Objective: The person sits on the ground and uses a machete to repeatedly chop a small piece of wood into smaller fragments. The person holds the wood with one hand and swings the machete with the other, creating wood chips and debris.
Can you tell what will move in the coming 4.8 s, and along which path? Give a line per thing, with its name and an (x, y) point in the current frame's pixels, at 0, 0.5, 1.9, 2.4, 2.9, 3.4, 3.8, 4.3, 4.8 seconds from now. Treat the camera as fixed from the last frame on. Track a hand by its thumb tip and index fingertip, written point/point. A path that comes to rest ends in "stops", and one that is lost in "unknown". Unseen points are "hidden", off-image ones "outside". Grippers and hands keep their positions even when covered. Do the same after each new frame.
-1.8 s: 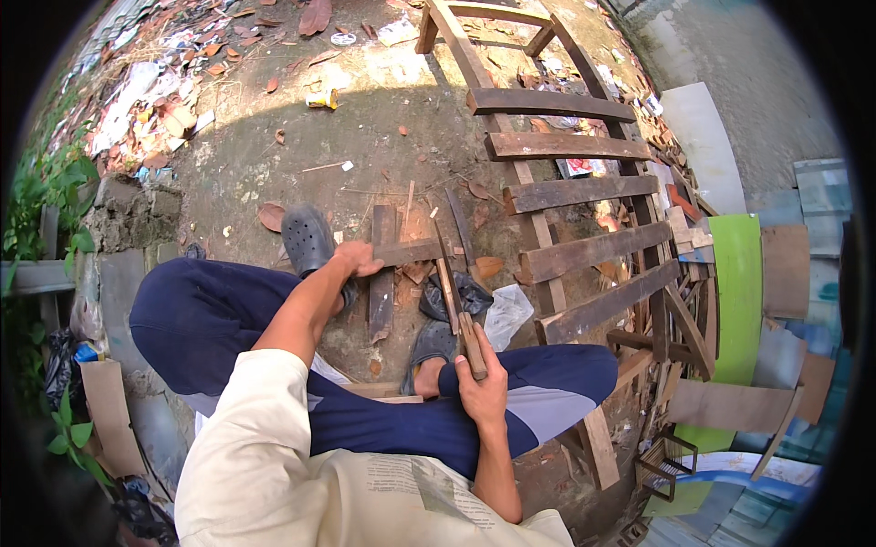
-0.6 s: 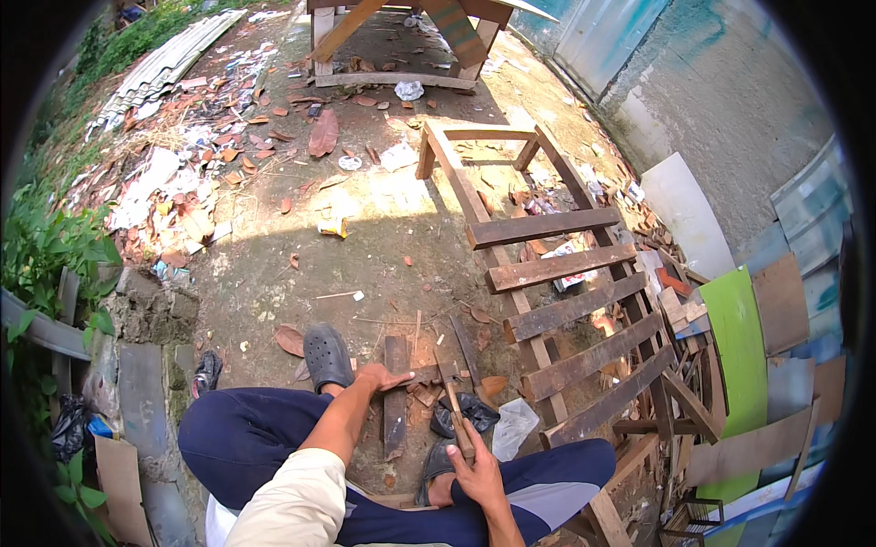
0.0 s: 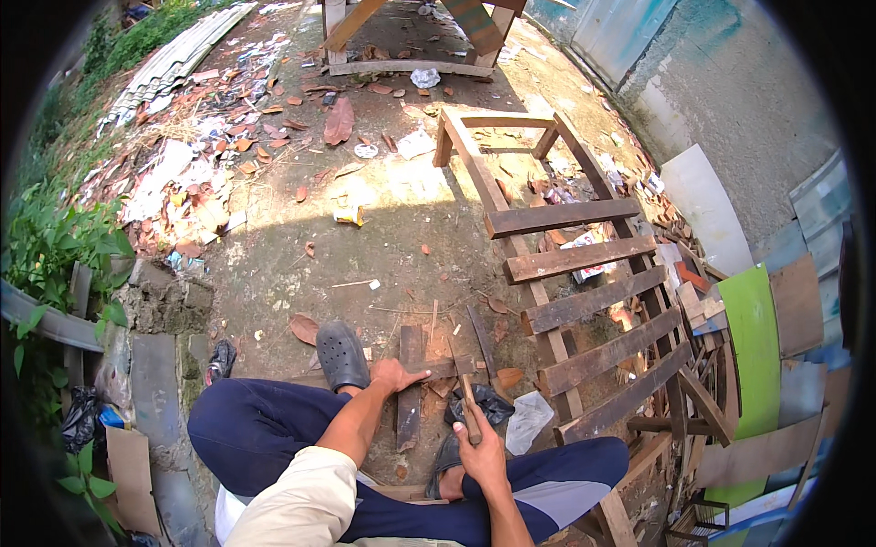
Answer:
hand saw with wooden handle: (464, 390) (459, 380) (457, 379) (463, 372) (462, 373) (458, 376) stops

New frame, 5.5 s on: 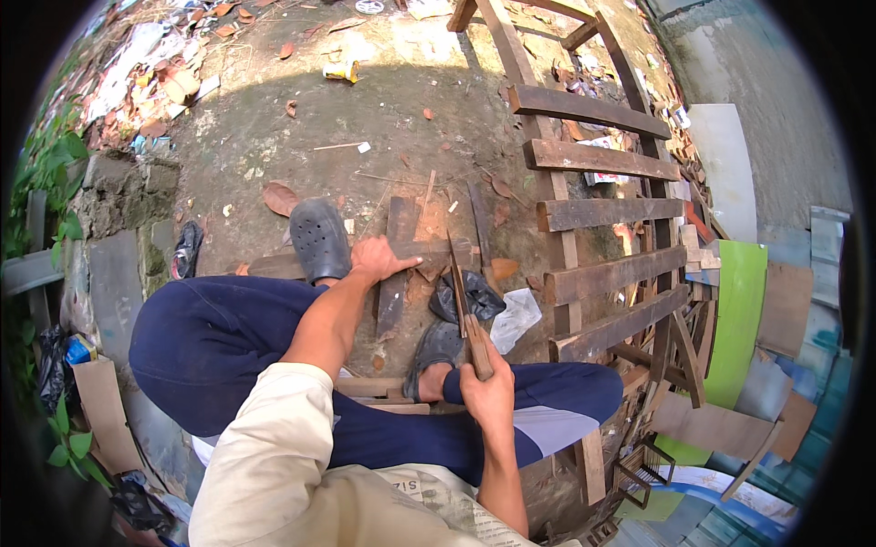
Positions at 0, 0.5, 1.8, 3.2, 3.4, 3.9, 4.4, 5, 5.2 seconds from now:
hand saw with wooden handle: (467, 309) (464, 305) (465, 315) (480, 330) (475, 331) (464, 315) (462, 308) (460, 283) (464, 314)
right hand: (464, 353)/(478, 316) (465, 351)/(478, 314) (465, 368)/(481, 329) (473, 386)/(494, 357) (471, 388)/(492, 357) (451, 359)/(474, 328) (451, 349)/(476, 319) (445, 315)/(469, 286) (445, 353)/(472, 322)

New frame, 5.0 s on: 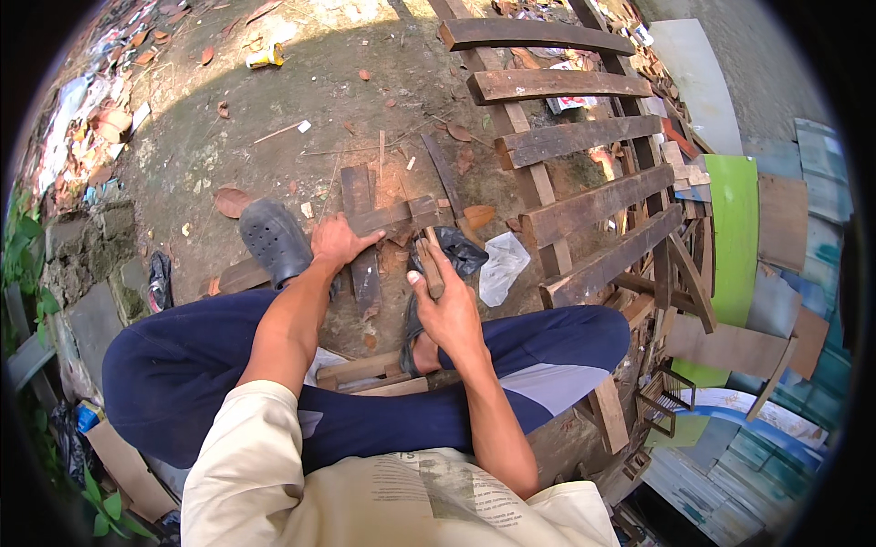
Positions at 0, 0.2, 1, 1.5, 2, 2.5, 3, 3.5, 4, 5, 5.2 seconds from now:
hand saw with wooden handle: (422, 246) (432, 280) (432, 284) (424, 261) (425, 268) (422, 237) (441, 268) (474, 278) (446, 286) (426, 278) (421, 236)
long dark wooden plank: (367, 222) (366, 223) (331, 236) (327, 237) (319, 239) (323, 238) (323, 243) (338, 235) (360, 223) stops
left hand: (381, 236)/(337, 222) (380, 237)/(337, 223) (395, 242)/(404, 203) (390, 241)/(399, 204) (386, 244)/(395, 205) (386, 244)/(396, 204) (389, 245)/(399, 207) (423, 233)/(413, 202) (382, 230)/(335, 215) (387, 242)/(336, 202) (383, 240)/(334, 201)
right hand: (412, 284)/(433, 247) (420, 327)/(443, 287) (425, 330)/(447, 291) (415, 313)/(436, 273) (417, 311)/(435, 272) (415, 285)/(432, 249) (439, 310)/(455, 274) (482, 344)/(500, 311) (454, 345)/(469, 308) (423, 312)/(438, 277) (423, 277)/(436, 247)

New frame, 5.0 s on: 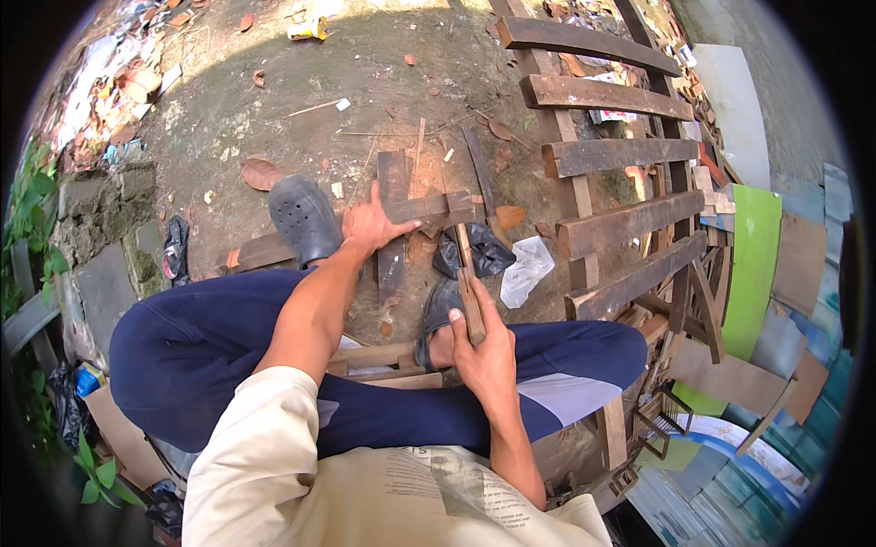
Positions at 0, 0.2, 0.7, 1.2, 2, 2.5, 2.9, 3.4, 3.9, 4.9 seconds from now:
hand saw with wooden handle: (461, 271) (461, 227) (473, 259) (469, 277) (467, 276) (463, 221) (459, 213) (452, 237) (468, 292) (461, 214)
right hand: (455, 305)/(473, 271) (459, 269)/(474, 241) (470, 300)/(487, 271) (462, 315)/(482, 280) (462, 316)/(481, 270) (471, 287)/(481, 247) (461, 282)/(475, 239) (456, 303)/(468, 259) (460, 335)/(483, 287) (455, 279)/(467, 239)

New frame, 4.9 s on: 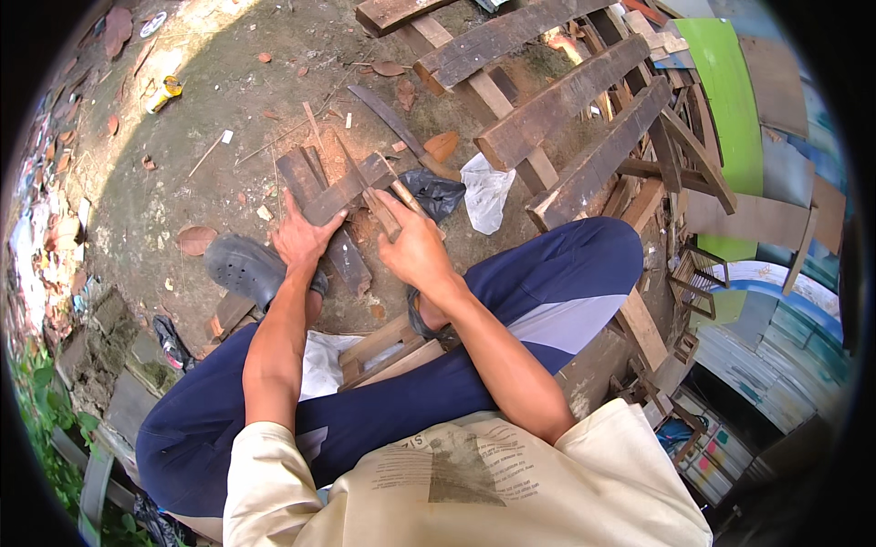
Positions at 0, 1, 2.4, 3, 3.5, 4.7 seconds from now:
hand saw with wooden handle: (365, 189) (412, 267) (365, 189) (422, 280) (403, 247) (407, 259)
right hand: (392, 255)/(386, 209) (443, 319)/(428, 265) (397, 257)/(393, 213) (443, 322)/(430, 265) (433, 294)/(421, 242) (433, 309)/(422, 254)

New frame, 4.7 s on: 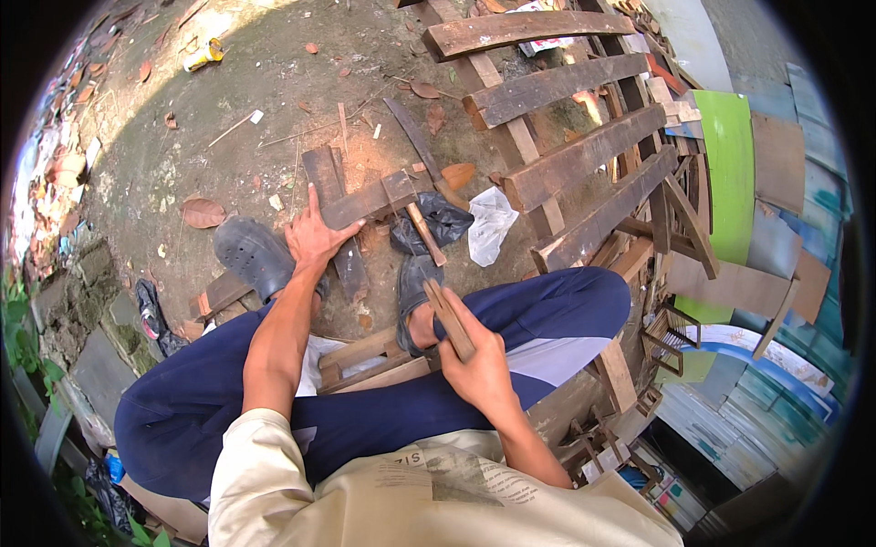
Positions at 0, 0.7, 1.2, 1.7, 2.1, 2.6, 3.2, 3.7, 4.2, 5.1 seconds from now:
hand saw with wooden handle: (424, 276) (441, 303) (423, 283) (398, 217) (462, 323) (516, 307) (471, 284) (443, 296) (439, 294) (432, 287)
long dark wooden plank: (341, 212) (336, 210) (335, 205) (339, 203) (341, 200) (322, 214) (322, 214) (330, 207) (337, 197) (341, 216)
left hand: (361, 224)/(308, 183) (352, 222)/(303, 181) (351, 214)/(301, 176) (356, 210)/(304, 171) (354, 205)/(302, 172) (420, 220)/(398, 179) (409, 263)/(410, 229) (344, 225)/(302, 202) (323, 224)/(310, 212) (361, 221)/(306, 207)
right hand: (439, 327)/(440, 274) (448, 358)/(456, 302) (438, 347)/(441, 292) (407, 274)/(418, 235) (476, 388)/(491, 341) (523, 373)/(542, 335) (488, 368)/(511, 323) (462, 361)/(475, 316) (447, 351)/(459, 306) (445, 346)/(458, 301)

